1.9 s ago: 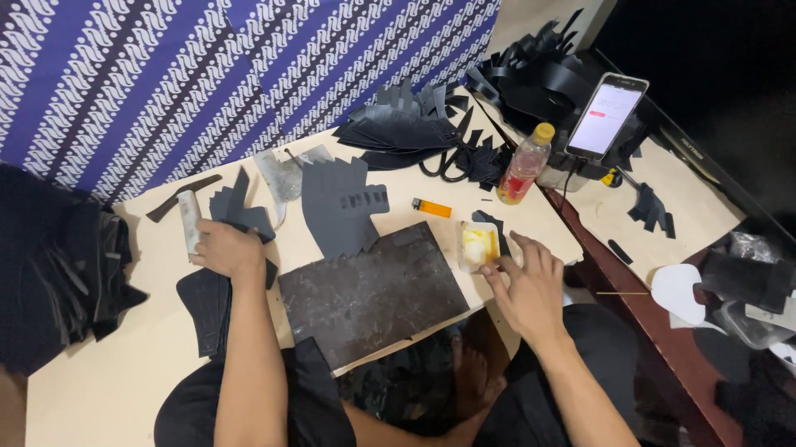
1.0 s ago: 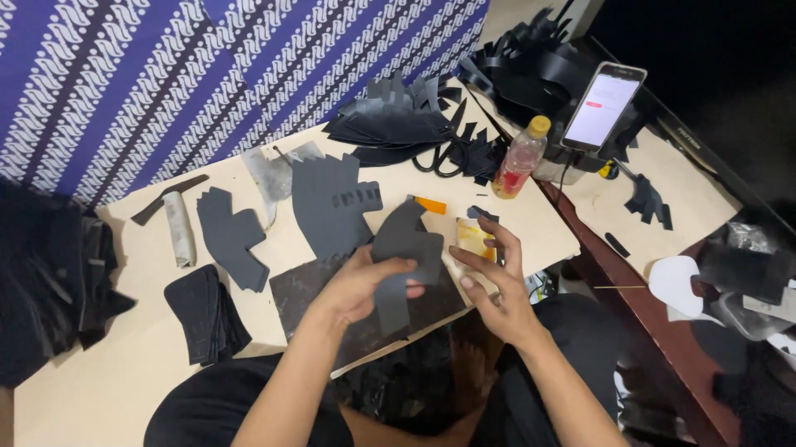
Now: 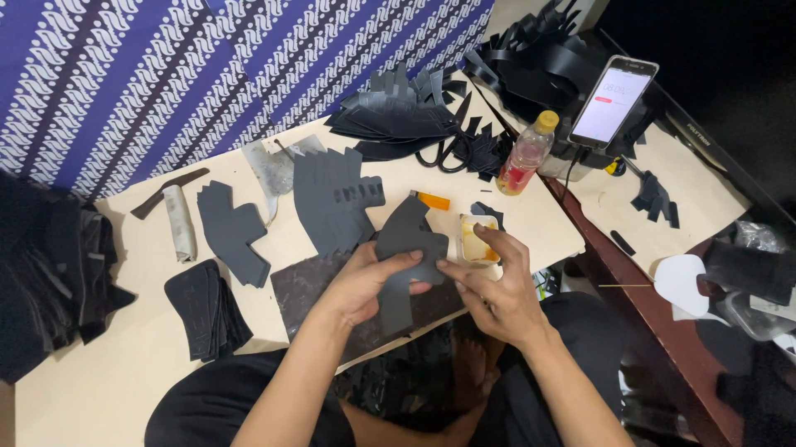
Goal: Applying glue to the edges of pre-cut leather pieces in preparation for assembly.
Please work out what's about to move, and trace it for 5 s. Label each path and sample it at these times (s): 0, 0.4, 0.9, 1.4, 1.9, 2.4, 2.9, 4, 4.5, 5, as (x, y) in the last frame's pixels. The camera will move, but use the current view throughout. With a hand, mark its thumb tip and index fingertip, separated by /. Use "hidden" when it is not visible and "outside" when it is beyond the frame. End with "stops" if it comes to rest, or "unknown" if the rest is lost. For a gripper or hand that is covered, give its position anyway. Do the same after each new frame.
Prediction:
dark grey T-shaped leather piece: (407, 252) (406, 253) (316, 208) (304, 196) (310, 208) stops
dark grey T-shaped leather piece: (233, 232) (233, 232) (233, 232) (233, 232) (233, 232) (229, 227) (232, 223) (354, 246) (409, 281) (407, 285)
left hand: (420, 257)/(421, 250) (422, 261)/(422, 248) (327, 201)/(290, 198) (300, 200)/(288, 195) (303, 211)/(285, 208) (232, 216)/(206, 226) (240, 220)/(206, 227) (370, 236)/(370, 226) (421, 271)/(419, 258) (415, 274)/(418, 257)
right hand: (461, 277)/(440, 264) (463, 275)/(443, 264) (497, 264)/(482, 246) (488, 258)/(478, 236) (487, 255)/(479, 230) (454, 254)/(473, 246) (471, 268)/(484, 262) (490, 271)/(488, 263) (462, 293)/(446, 277) (469, 287)/(446, 278)

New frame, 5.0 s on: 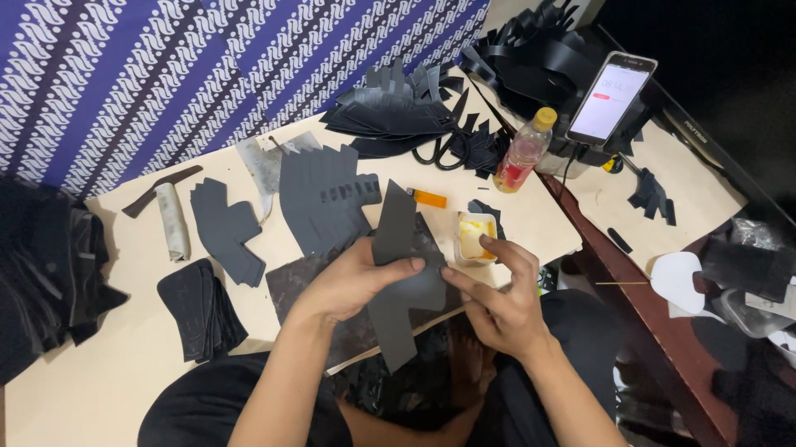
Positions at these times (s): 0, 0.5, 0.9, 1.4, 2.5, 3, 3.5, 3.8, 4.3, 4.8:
dark grey T-shaped leather piece: (404, 278) (405, 277) (405, 275) (317, 228) (296, 202) stops
dark grey T-shaped leather piece: (225, 231) (225, 231) (225, 231) (225, 231) (225, 231) (226, 221) (220, 226) (241, 244) (407, 267) (418, 266)
left hand: (411, 268)/(414, 252) (416, 268)/(420, 248) (415, 270)/(421, 256) (325, 211)/(313, 201) (284, 201)/(255, 191) (241, 215)/(210, 224) (236, 208)/(197, 208) (293, 192)/(275, 184) (413, 251)/(417, 252) (430, 264)/(430, 258)
right hand: (465, 282)/(443, 273) (464, 288)/(440, 278) (465, 290)/(438, 287) (504, 262)/(503, 242) (481, 242)/(487, 218) (454, 250)/(471, 246) (468, 273)/(483, 267) (474, 268)/(491, 269) (474, 285)/(463, 266) (466, 287)/(451, 268)

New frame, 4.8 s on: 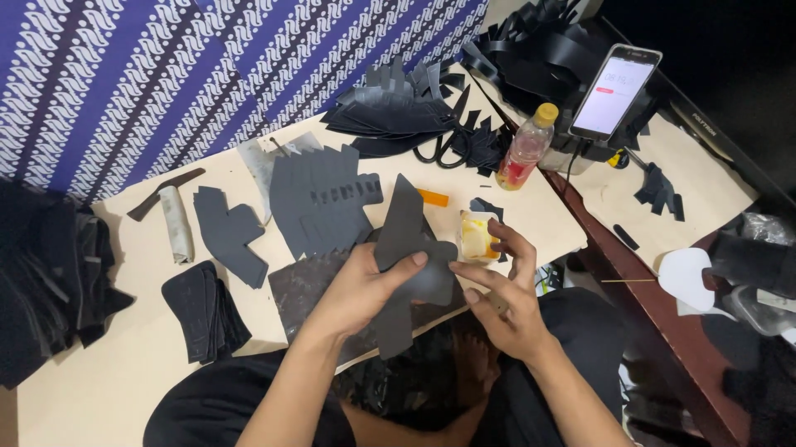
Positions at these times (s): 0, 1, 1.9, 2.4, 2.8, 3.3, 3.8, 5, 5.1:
dark grey T-shaped leather piece: (408, 263) (408, 264) (266, 213) (271, 203) (284, 203) stops
left hand: (428, 261)/(429, 255) (425, 253)/(430, 266) (267, 207)/(250, 194) (261, 198)/(230, 183) (271, 210)/(254, 200) (273, 208)/(248, 194) (283, 219)/(265, 197) (405, 233)/(406, 226) (418, 237)/(419, 227)
right hand: (465, 284)/(450, 265) (470, 292)/(448, 283) (514, 251)/(533, 230) (505, 248)/(517, 223) (501, 249)/(510, 228) (500, 248)/(507, 226) (507, 246)/(517, 222) (516, 218)/(515, 192) (512, 217)/(515, 195)

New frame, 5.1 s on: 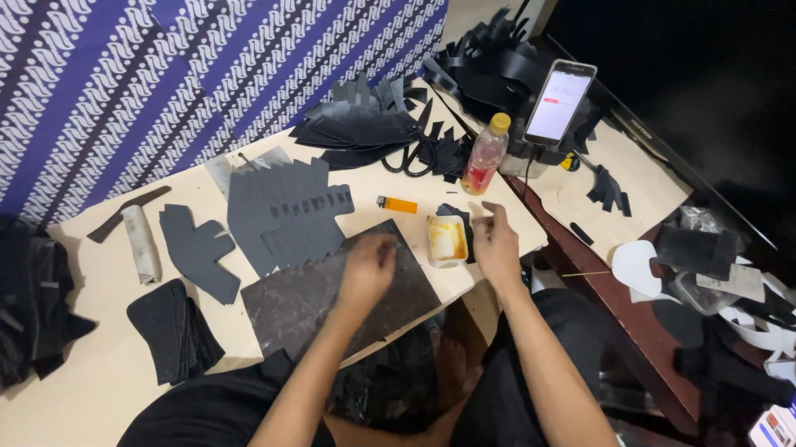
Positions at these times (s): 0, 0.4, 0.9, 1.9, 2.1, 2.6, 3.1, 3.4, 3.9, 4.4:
small dark leather strip: hidden hidden (475, 215) (427, 276) (420, 279) (403, 279) (360, 258) (379, 270) (395, 284) (393, 282)
left hand: (392, 251)/(392, 240) (407, 257)/(411, 241) (368, 237)/(376, 224) (370, 277)/(366, 272) (413, 287)/(415, 273) (412, 289)/(407, 277) (362, 249)/(371, 253) (379, 265)/(381, 264) (396, 291)/(403, 289) (393, 287)/(398, 286)
right hand: (480, 226)/(481, 205) (492, 224)/(499, 198) (467, 234)/(479, 206) (463, 240)/(469, 209) (455, 237)/(465, 223) (431, 257)/(434, 254) (446, 270)/(450, 271) (444, 274)/(458, 283) (422, 290)/(402, 281) (426, 285)/(401, 278)

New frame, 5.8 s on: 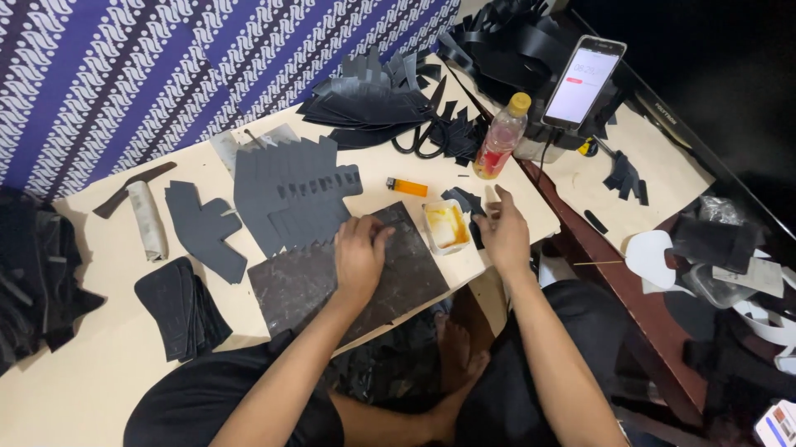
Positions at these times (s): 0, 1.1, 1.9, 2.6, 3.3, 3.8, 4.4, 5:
small dark leather strip: (479, 216) (401, 259) (399, 256) (376, 242) (381, 241) hidden hidden hidden
small dark leather strip: hidden hidden hidden hidden (483, 220) (472, 236) (416, 261) (403, 257)
left hand: (392, 229)/(381, 230) (393, 263)/(396, 257) (389, 260)/(389, 255) (368, 253)/(368, 246) (371, 225)/(369, 230) (391, 237)/(408, 248) (411, 271)/(414, 263) (400, 264)/(401, 259)
right hand: (478, 222)/(496, 189) (432, 260)/(430, 242) (431, 261)/(413, 258) (480, 234)/(466, 218) (484, 231)/(504, 204) (476, 224)/(493, 202) (426, 259)/(439, 231) (425, 266)/(408, 253)

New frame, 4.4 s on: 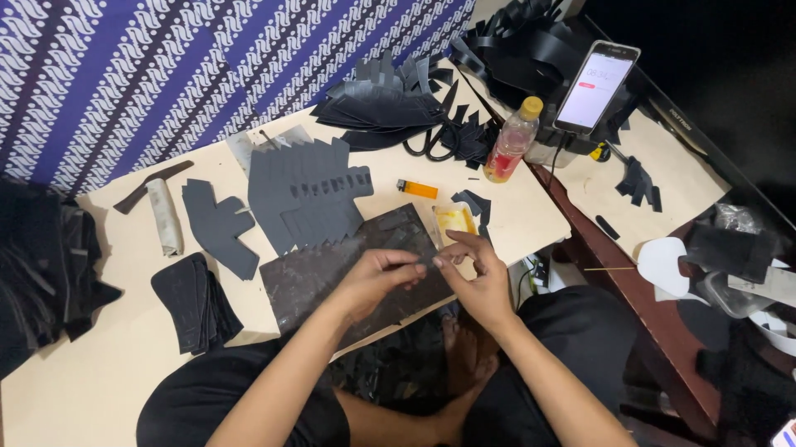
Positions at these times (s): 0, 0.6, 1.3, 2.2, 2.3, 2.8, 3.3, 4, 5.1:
small dark leather strip: (428, 262) (415, 258) (416, 259) (402, 269) (406, 266) hidden hidden hidden hidden
small dark leather strip: (484, 233) (484, 233) (484, 233) (484, 233) (484, 233) (498, 232) (435, 259) (390, 254) (408, 266)
left hand: (423, 271)/(426, 263) (412, 265)/(413, 259) (415, 266)/(417, 255) (415, 275)/(411, 274) (416, 274)/(407, 267) (406, 247)/(399, 243) (425, 260)/(433, 255) (399, 255)/(397, 251) (414, 273)/(417, 269)
right hand: (439, 260)/(452, 232) (437, 266)/(421, 253) (449, 268)/(418, 256) (520, 230)/(521, 198) (504, 234)/(516, 209) (491, 246)/(516, 222) (428, 273)/(433, 249) (448, 244)/(456, 232) (440, 277)/(420, 263)

